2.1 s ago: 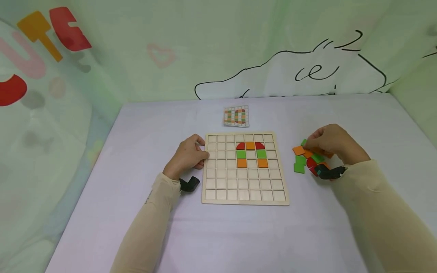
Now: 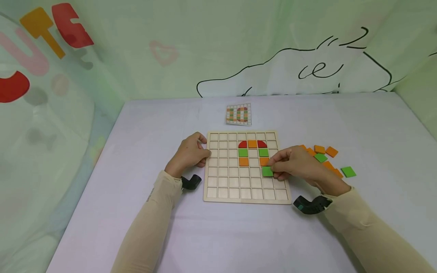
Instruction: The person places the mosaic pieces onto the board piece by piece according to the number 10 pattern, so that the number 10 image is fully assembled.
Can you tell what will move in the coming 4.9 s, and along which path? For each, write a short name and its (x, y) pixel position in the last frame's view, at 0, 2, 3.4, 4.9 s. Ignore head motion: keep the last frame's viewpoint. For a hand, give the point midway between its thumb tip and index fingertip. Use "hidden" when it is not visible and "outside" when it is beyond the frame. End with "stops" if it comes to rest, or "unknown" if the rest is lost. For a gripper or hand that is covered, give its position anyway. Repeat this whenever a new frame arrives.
green square tile: (348, 172) (344, 169) (245, 170) (244, 171)
right hand: (278, 168) (357, 173) (257, 167) (312, 149)

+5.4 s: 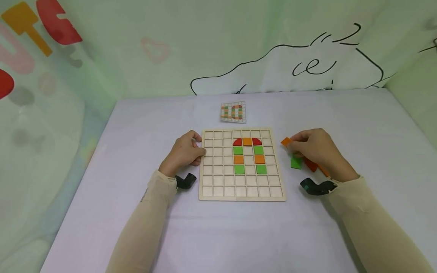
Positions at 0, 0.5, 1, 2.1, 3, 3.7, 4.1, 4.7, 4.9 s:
orange square tile: (286, 142) (268, 160) (258, 172) (251, 179) stops
red quarter-circle tile: (308, 159) (308, 159) (308, 159) (308, 159) (308, 157) (305, 156) (303, 153) (269, 177) (266, 179)
right hand: (297, 146) (280, 163) (270, 173) (264, 177) (318, 162) (316, 159) (314, 154) (281, 174) (277, 177)

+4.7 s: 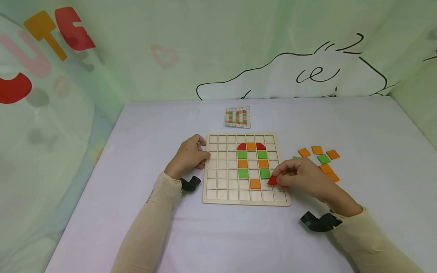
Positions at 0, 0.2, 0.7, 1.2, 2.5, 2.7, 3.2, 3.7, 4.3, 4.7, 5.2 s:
red quarter-circle tile: (316, 172) (316, 172) (316, 172) hidden (309, 164) (307, 164) (295, 165) (266, 175) (246, 181) stops
right hand: (284, 178) (280, 181) (276, 181) (301, 170) (318, 167) (316, 166) (305, 164) (276, 173) (257, 180) stops

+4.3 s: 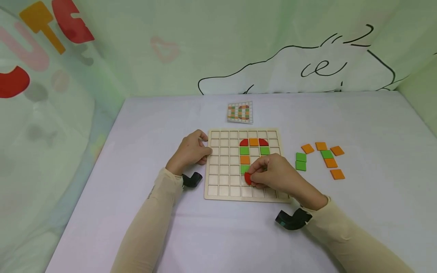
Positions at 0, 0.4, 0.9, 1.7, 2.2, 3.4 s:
orange square tile: (307, 149) (307, 149) (307, 149) (307, 149) (307, 149) (268, 155)
right hand: (260, 177) (260, 177) (259, 178) (258, 179) (315, 148) (279, 151)

